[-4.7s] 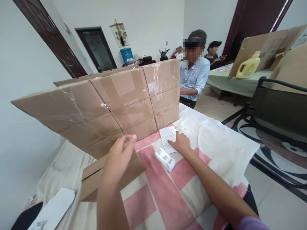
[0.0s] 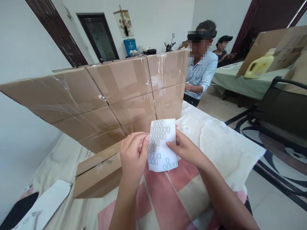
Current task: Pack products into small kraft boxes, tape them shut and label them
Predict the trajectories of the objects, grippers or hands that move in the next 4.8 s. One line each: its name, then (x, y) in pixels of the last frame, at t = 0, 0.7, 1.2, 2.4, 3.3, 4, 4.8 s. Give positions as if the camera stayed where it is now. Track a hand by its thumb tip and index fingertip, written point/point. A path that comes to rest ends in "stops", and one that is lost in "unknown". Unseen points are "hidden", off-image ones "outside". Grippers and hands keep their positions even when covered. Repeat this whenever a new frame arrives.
white sheet of label stickers: (163, 145) (169, 132) (170, 136) stops
taped-shut small kraft box: (98, 174) (98, 174) (98, 174) (120, 168) (100, 181) (108, 169) (107, 168)
left hand: (147, 138)/(150, 139) (154, 141)/(149, 133) (141, 140)/(137, 133) (132, 146)/(133, 146) (131, 145)/(131, 148) (132, 143)/(132, 145) (132, 142)/(132, 146)
right hand: (167, 141)/(163, 131) (163, 141)/(158, 139) (163, 139)/(159, 138) (149, 164)/(142, 151) (145, 170)/(141, 157) (144, 168)/(143, 166) (144, 166)/(143, 166)

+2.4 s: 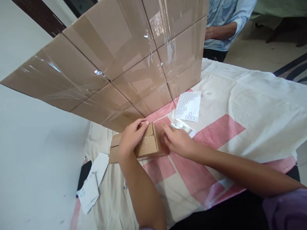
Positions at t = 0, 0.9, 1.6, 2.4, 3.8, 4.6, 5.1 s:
taped-shut small kraft box: (138, 143) (124, 154) (128, 144) (127, 143) stops
right hand: (168, 137)/(158, 125) (165, 143)/(159, 131) (164, 140)/(163, 139) (163, 139)/(163, 139) (163, 136)/(162, 137) stops

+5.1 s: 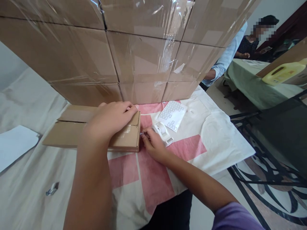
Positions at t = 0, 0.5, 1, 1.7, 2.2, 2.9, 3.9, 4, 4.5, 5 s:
taped-shut small kraft box: (95, 128) (97, 128) (101, 126) (115, 126) (118, 124) (122, 123) (120, 122) (119, 122) (112, 124) (106, 125)
left hand: (133, 106)/(131, 114) (133, 107)/(130, 117) (136, 106)/(131, 117) (139, 106)/(133, 116) (138, 107)/(134, 116) (139, 107)/(138, 113) stops

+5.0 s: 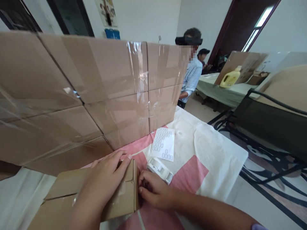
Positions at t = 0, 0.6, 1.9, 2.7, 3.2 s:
taped-shut small kraft box: (94, 195) (94, 198) (100, 199) (99, 202) (97, 203)
right hand: (140, 193)/(141, 188) (140, 188)/(140, 187) (140, 190)/(141, 188) (140, 188)/(141, 187) (141, 185)/(141, 188)

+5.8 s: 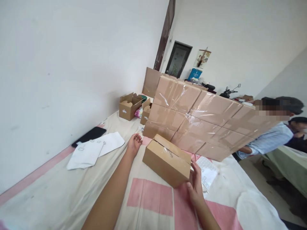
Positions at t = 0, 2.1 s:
taped-shut small kraft box: (167, 160) (270, 206)
right hand: (188, 180)/(191, 163) (288, 226)/(299, 221)

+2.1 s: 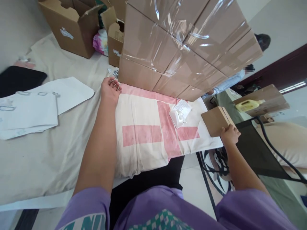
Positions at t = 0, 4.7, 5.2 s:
open small kraft box: (72, 27) (55, 2) (60, 2)
left hand: (111, 77)/(113, 77) (75, 34)/outside (76, 34)/outside
right hand: (223, 127)/(228, 124) outside unknown

